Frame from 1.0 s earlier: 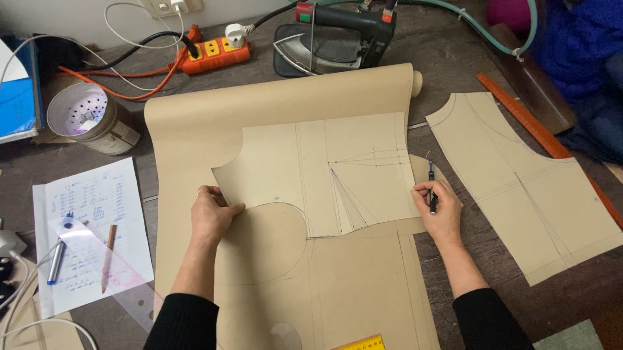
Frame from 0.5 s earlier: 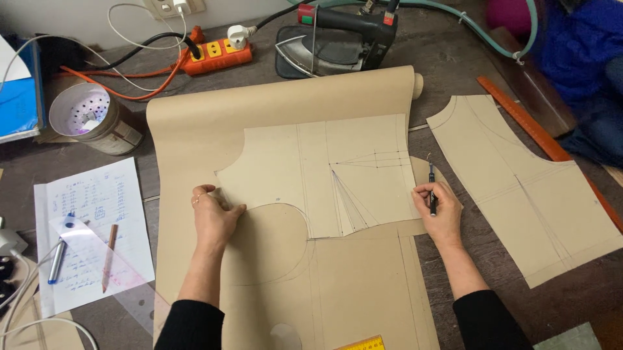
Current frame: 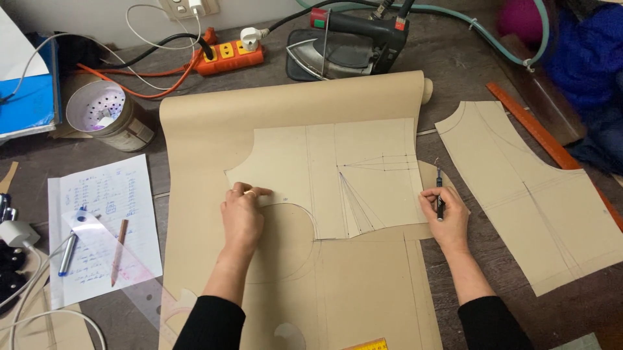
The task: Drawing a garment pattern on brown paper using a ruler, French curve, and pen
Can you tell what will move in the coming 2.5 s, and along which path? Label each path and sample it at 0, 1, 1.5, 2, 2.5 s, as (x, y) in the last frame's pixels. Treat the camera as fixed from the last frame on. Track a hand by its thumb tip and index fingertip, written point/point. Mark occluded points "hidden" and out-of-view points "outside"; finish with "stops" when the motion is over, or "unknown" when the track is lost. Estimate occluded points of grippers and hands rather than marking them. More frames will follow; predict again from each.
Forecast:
black and blue pen: (439, 192) (440, 193) (440, 192) (439, 193) (461, 170)
left hand: (250, 210)/(268, 199) (323, 234)/(304, 192) (321, 233)/(313, 199) (344, 216)/(312, 200) (347, 218)/(324, 194)
right hand: (422, 198)/(423, 195) (421, 197)/(423, 194) (422, 197)/(425, 195) (423, 198)/(424, 195) (442, 181)/(443, 176)

